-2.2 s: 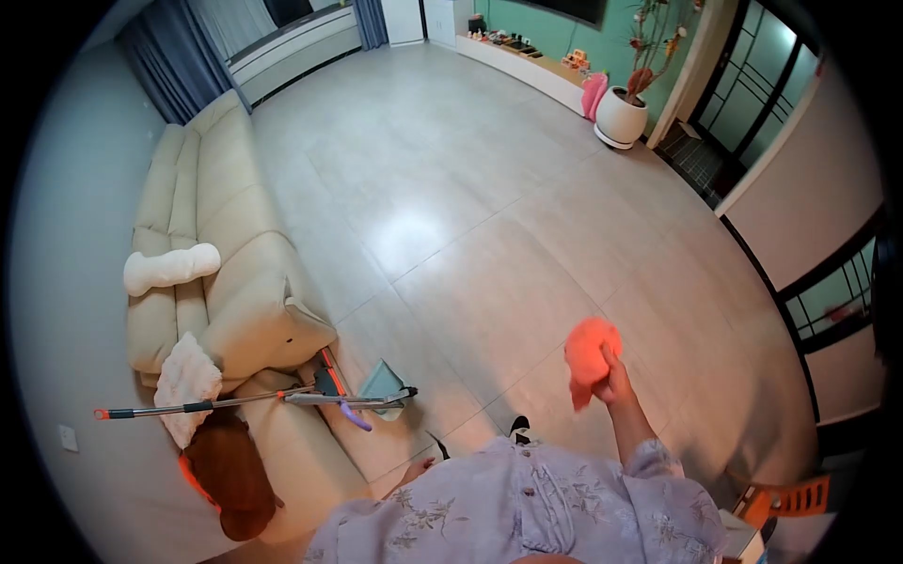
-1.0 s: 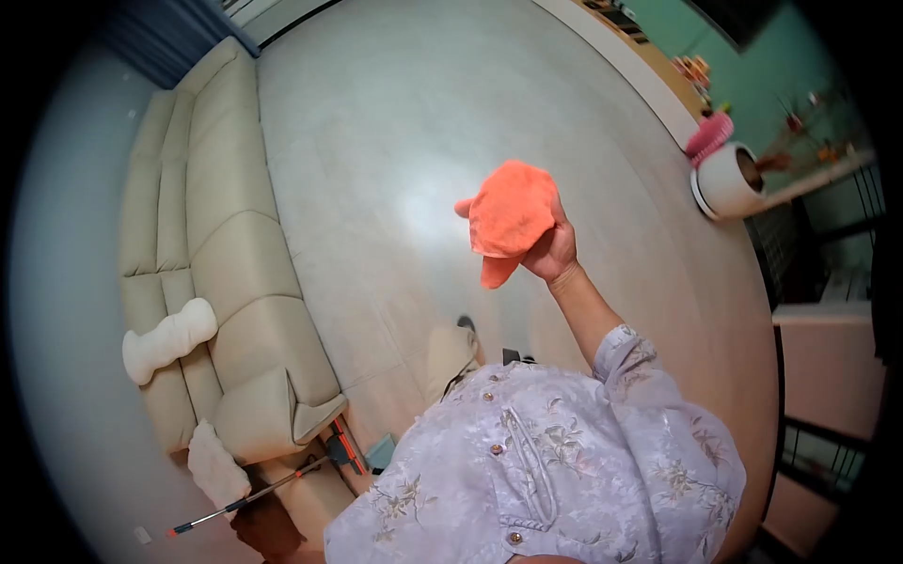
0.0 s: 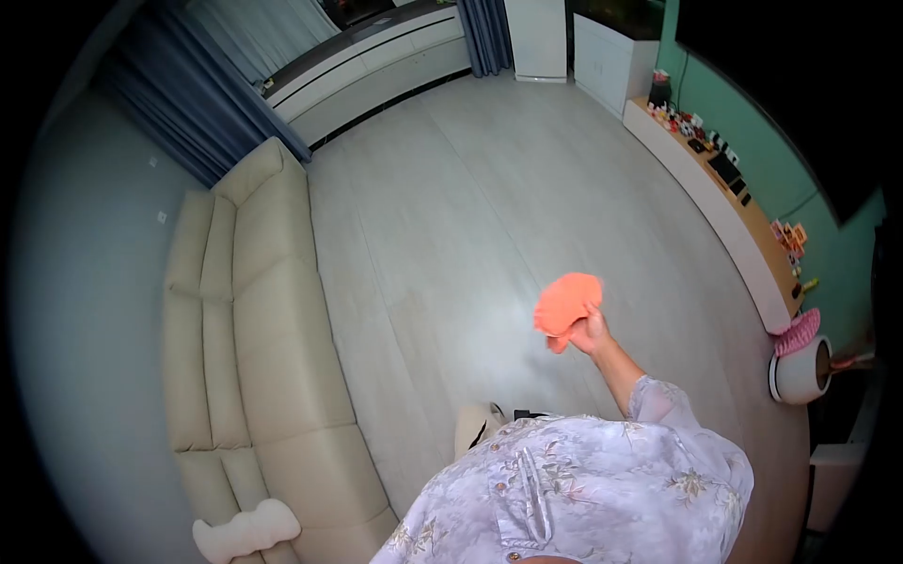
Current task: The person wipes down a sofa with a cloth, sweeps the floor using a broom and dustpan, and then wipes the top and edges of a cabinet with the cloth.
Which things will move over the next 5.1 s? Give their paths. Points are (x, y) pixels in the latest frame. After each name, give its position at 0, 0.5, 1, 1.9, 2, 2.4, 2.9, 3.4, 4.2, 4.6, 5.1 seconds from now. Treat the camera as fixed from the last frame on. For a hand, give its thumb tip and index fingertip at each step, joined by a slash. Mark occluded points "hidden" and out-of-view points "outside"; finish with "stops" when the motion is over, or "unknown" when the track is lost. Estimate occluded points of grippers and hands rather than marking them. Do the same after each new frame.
orange cloth: (566, 305) (487, 201) (441, 109) (444, 54) (440, 45) (436, 30) (451, 27) (455, 21) (476, 14) (484, 5) (495, 4)
blue curtain: (485, 35) (485, 35) (485, 35) (485, 35) (485, 35) (485, 35) (485, 35) outside outside stops
left hand: (445, 481)/(442, 478) (338, 277)/(338, 277) (354, 238)/(356, 244) (386, 31)/(389, 31) (385, 29)/(388, 29) (393, 11)/(396, 9) outside outside outside stops
right hand: (590, 295)/(565, 293) (505, 188)/(490, 192) (450, 102)/(441, 107) (450, 49)/(446, 53) (446, 41)/(442, 45) (441, 27)/(438, 31) (456, 24)/(455, 28) (459, 19)/(456, 23) (467, 11)/(472, 14) (477, 4)/(482, 5) (491, 2)/(496, 5)

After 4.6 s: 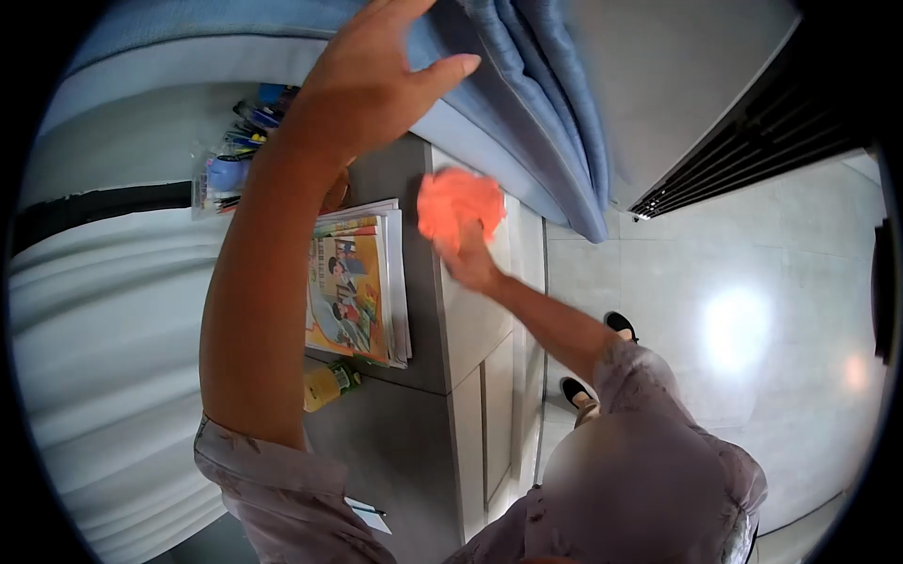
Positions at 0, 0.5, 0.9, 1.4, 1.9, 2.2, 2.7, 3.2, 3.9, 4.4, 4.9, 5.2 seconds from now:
orange cloth: (459, 203) (458, 135) (478, 139) (510, 179) (515, 267) (485, 158) (491, 263) (485, 306) (483, 389) (508, 355) (519, 367) (504, 444)
blue curtain: (515, 92) (511, 74) (506, 74) (522, 96) (541, 116) (546, 148) (540, 207) (524, 272) (504, 411) stops
left hand: (464, 59)/outside (451, 44)/outside (443, 39)/outside (473, 56)/outside (479, 78)/outside (474, 104)/(486, 6) (467, 204)/(486, 116) (455, 322)/(465, 256) (412, 486)/(393, 464) (431, 485)/(412, 464) stops
right hand: (439, 239)/(444, 207) (444, 154)/(449, 130) (470, 114)/(463, 123) (484, 185)/(492, 184) (470, 271)/(472, 260) (456, 181)/(461, 190) (464, 292)/(469, 287) (461, 336)/(463, 339) (462, 420)/(463, 421) (486, 378)/(489, 368) (494, 366)/(493, 357) (489, 447)/(491, 431)

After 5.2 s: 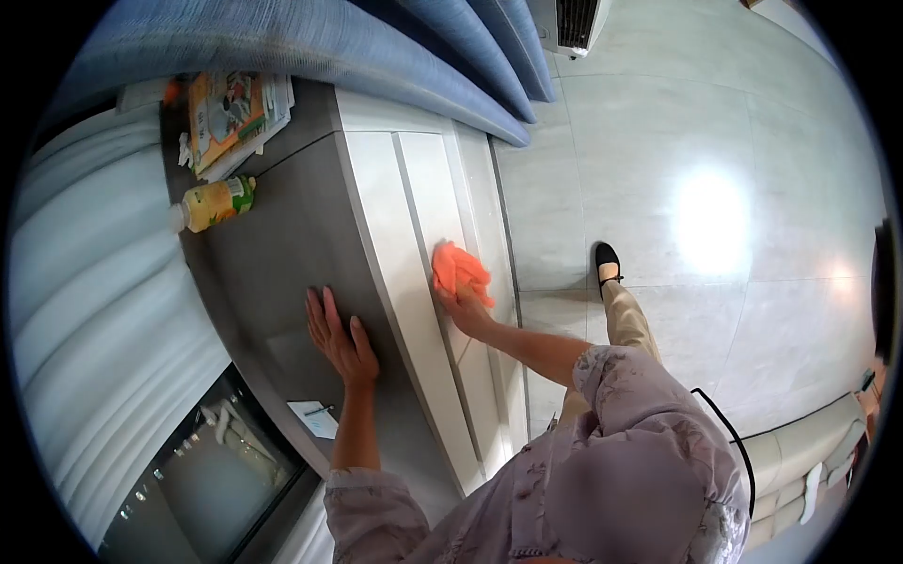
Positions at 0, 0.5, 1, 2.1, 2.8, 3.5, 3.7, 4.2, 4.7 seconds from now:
orange cloth: (460, 271) (454, 257) (436, 171) (513, 336) (501, 330) (400, 161) (438, 306) (416, 141) (452, 310)
left hand: (354, 319)/(326, 290) (352, 322)/(327, 296) (378, 356)/(352, 331) stops
right hand: (439, 275)/(438, 257) (432, 297)/(428, 279) (413, 220)/(407, 196) (555, 317)/(511, 305) (534, 326)/(495, 309) (355, 209)/(377, 191) (410, 349)/(414, 318) (394, 182)/(404, 149) (445, 348)/(444, 322)

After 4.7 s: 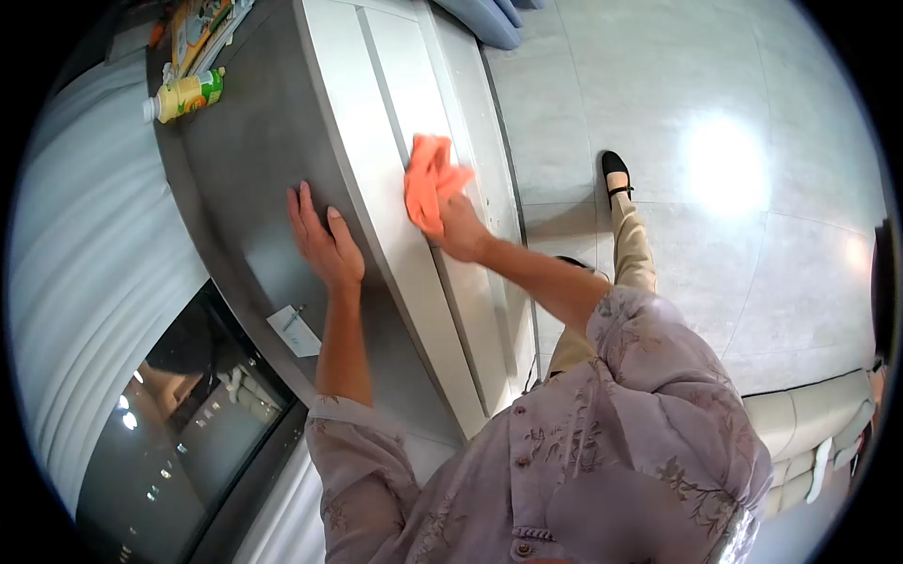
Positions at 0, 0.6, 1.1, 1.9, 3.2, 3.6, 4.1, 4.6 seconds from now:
orange cloth: (430, 180) (427, 149) (371, 37) (418, 123) (497, 196) (499, 187) (516, 164) (555, 174)
right hand: (423, 225)/(422, 195) (417, 189)/(412, 163) (364, 83)/(367, 60) (395, 143)/(399, 130) (544, 170)/(491, 167) (545, 167)/(496, 160) (528, 196)/(525, 156) (558, 212)/(582, 143)

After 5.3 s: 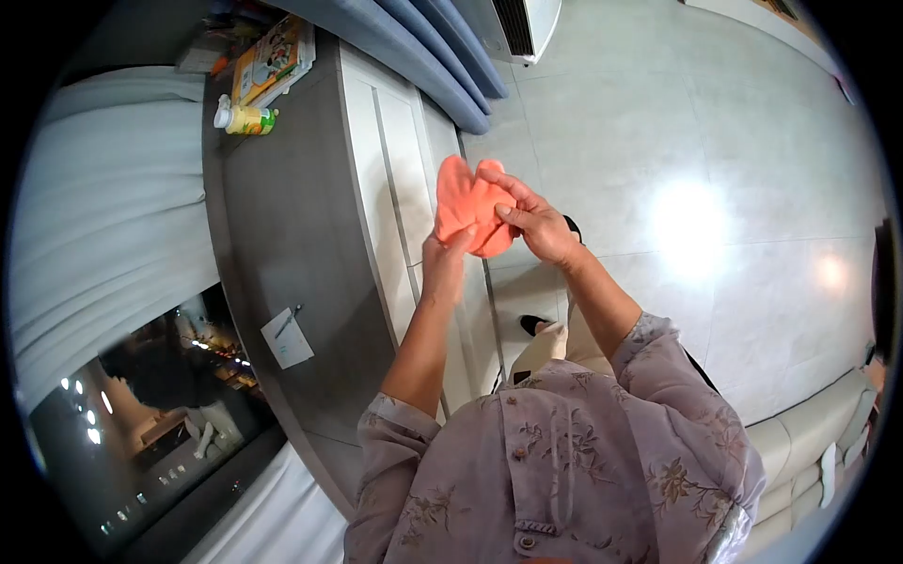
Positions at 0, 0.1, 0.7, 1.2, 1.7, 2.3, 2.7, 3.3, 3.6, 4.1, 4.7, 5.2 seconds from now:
orange cloth: (473, 206) (472, 216) (401, 313) (427, 282) (457, 226) (464, 245) (419, 207) (408, 126) (394, 140) (401, 191) (428, 316) (415, 274)
left hand: (464, 226)/(456, 204) (448, 238)/(442, 213) (367, 343)/(363, 294) (393, 310)/(379, 278) (435, 268)/(405, 244) (452, 256)/(437, 230) (374, 248)/(355, 223) (375, 249)/(353, 227) (375, 250)/(353, 229) (372, 247)/(353, 224) (404, 385)/(382, 364) (415, 402)/(389, 383)
right hand: (499, 205)/(484, 173) (503, 205)/(489, 176) (469, 303)/(459, 263) (469, 286)/(441, 266) (483, 215)/(462, 209) (462, 236)/(456, 229) (413, 207)/(417, 196) (401, 131)/(410, 130) (387, 149)/(389, 139) (398, 212)/(399, 186) (425, 330)/(424, 309) (413, 292)/(416, 275)

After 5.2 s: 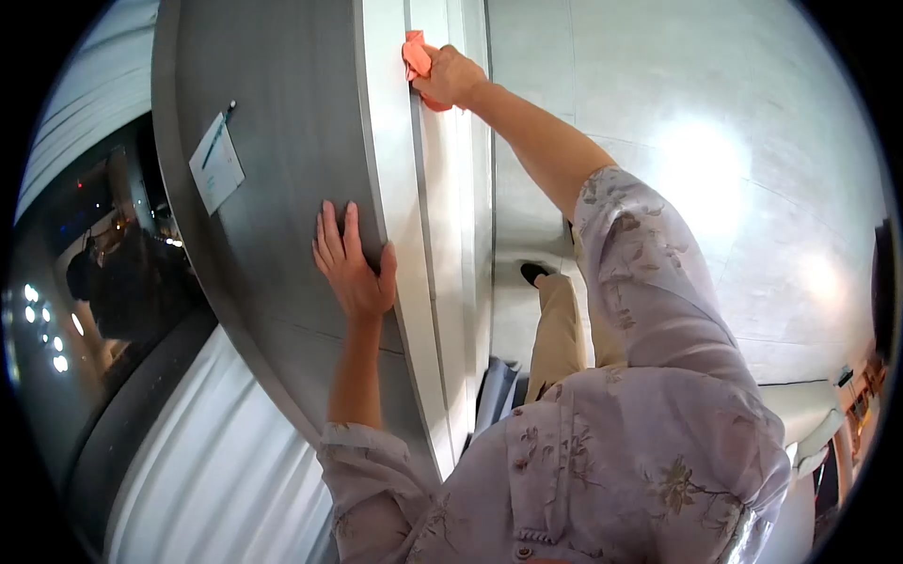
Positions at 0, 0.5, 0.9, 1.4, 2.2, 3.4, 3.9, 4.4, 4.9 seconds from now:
orange cloth: (418, 61) (426, 173) (438, 292) (439, 292) (435, 257) (498, 267) (513, 265) (514, 255) (506, 228)
left hand: (390, 244)/(351, 207) (389, 244)/(355, 209) (392, 258)/(356, 228) (392, 264)/(358, 233) stops
right hand: (410, 83)/(418, 66) (423, 202)/(428, 173) (435, 312)/(436, 283) (441, 308)/(438, 287) (432, 270)/(427, 247) (506, 265)/(487, 238) (525, 272)/(503, 230) (557, 233)/(497, 216) (552, 216)/(501, 198)

